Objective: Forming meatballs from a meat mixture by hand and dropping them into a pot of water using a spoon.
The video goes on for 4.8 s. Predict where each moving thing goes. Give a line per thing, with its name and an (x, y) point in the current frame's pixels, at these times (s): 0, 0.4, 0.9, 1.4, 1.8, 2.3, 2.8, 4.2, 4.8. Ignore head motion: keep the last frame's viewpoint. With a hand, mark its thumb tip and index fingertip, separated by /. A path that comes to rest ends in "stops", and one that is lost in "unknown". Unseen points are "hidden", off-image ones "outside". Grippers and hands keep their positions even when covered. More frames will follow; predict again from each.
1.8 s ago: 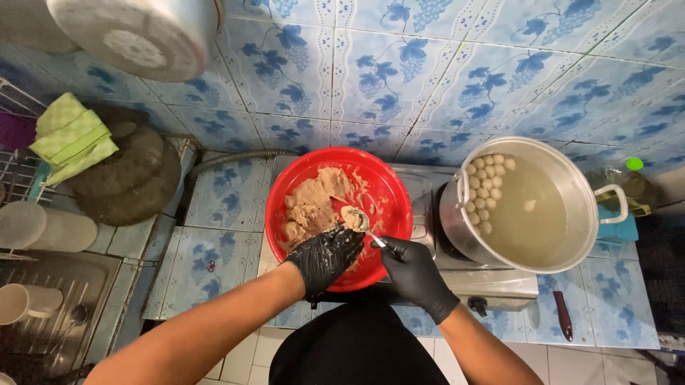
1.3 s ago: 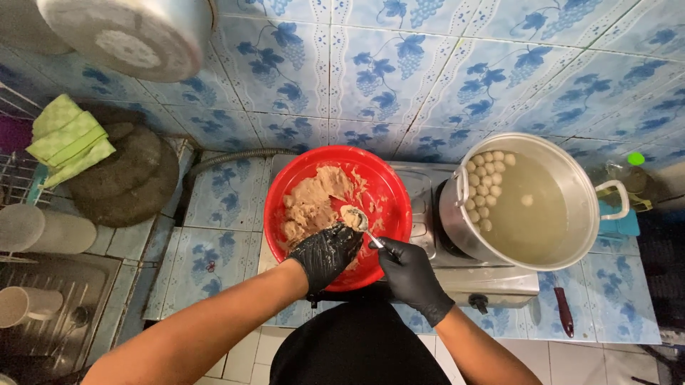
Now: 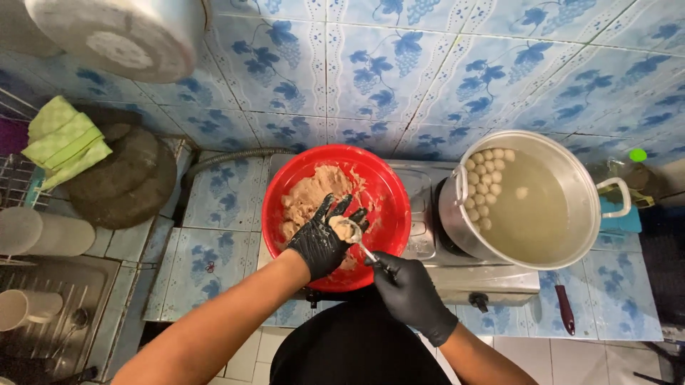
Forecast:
metal spoon: (366, 251) (389, 240) (381, 258) (380, 259) (394, 239) (387, 242) (393, 231) (355, 262) (361, 259)
small ball of meat paste: (341, 228) (368, 219) (362, 247) (361, 247) (373, 218) (365, 220) (372, 208) (329, 246) (336, 236)
left hand: (349, 243)/(372, 220) (345, 236)/(371, 224) (352, 247)/(373, 227) (345, 250)/(356, 238) (339, 244)/(368, 232) (341, 248)/(368, 235) (348, 279)/(379, 250) (272, 204)/(332, 180) (338, 232)/(335, 192)
right hand: (377, 269)/(364, 265) (400, 256)/(388, 251) (388, 271)/(374, 272) (390, 275)/(378, 274) (404, 258)/(394, 246) (395, 261)/(385, 249) (401, 252)/(390, 239) (371, 276)/(360, 272) (376, 275)/(363, 276)

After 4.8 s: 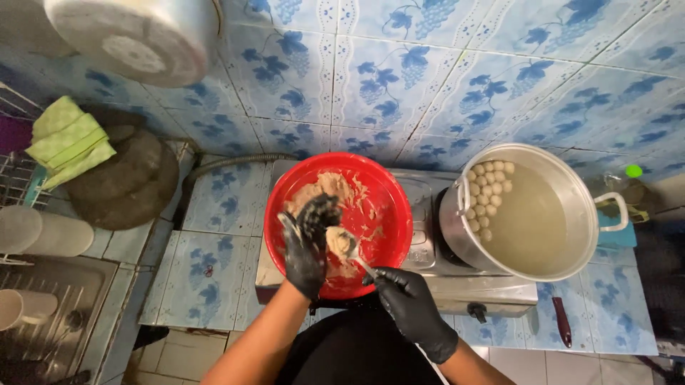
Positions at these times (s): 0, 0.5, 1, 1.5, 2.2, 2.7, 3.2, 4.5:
metal spoon: (363, 264) (368, 267) (391, 265) (389, 263) (396, 257) (393, 272) (415, 283) (550, 231)
small ball of meat paste: (338, 241) (340, 242) (324, 241) (325, 250) (330, 255) (346, 261) (381, 259) hidden
left hand: (342, 236)/(339, 197) (356, 248)/(345, 213) (342, 241)/(332, 245) (356, 247)/(334, 261) (353, 249)/(333, 267) (357, 245)/(346, 267) (387, 260)/(392, 255) (346, 227)/(383, 220)
right hand: (377, 280)/(364, 281) (381, 285)/(370, 286) (402, 285)/(391, 284) (400, 283)/(389, 279) (415, 285)/(403, 267) (410, 308)/(404, 277) (431, 320)/(419, 287) (570, 253)/(560, 241)

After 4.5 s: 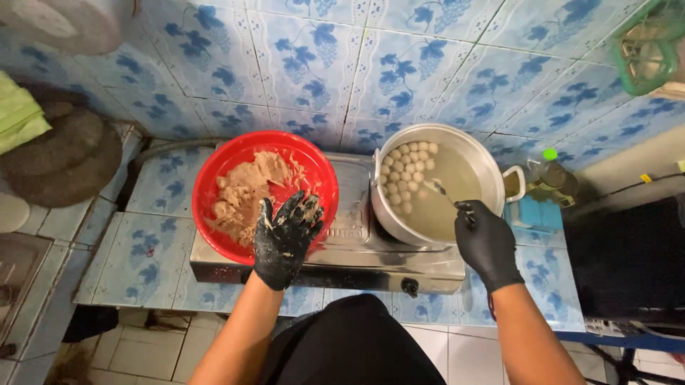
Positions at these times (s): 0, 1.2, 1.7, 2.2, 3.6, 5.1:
metal spoon: (448, 199) (284, 219) (272, 215) (286, 231) (295, 217) (308, 215)
left hand: (264, 196)/(303, 192) (242, 195)/(274, 183) (175, 173)/(235, 152) (235, 178)/(238, 157) (298, 242)/(305, 219) (232, 214)/(264, 196)
right hand: (463, 216)/(459, 208) (297, 244)/(290, 227) (291, 241)/(285, 220) (308, 246)/(294, 235) (310, 237)/(302, 221) (323, 233)/(327, 236)

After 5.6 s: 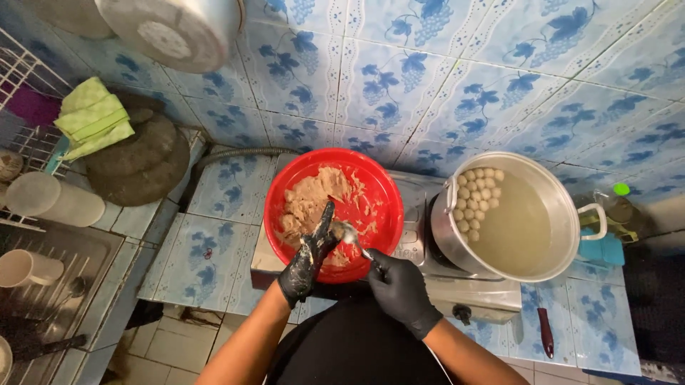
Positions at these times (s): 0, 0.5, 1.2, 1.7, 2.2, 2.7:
metal spoon: (359, 247) (350, 252) (331, 256) (317, 254) (346, 204) (319, 207)
left hand: (317, 228)/(344, 219) (353, 227)/(352, 225) (333, 269)/(333, 237) (279, 209)/(325, 204) (281, 212)/(288, 204) (278, 218)/(292, 213)
right hand: (373, 269)/(362, 247) (365, 280)/(355, 256) (353, 279)/(340, 258) (334, 272)/(325, 257) (356, 220)/(354, 211) (324, 224)/(325, 217)

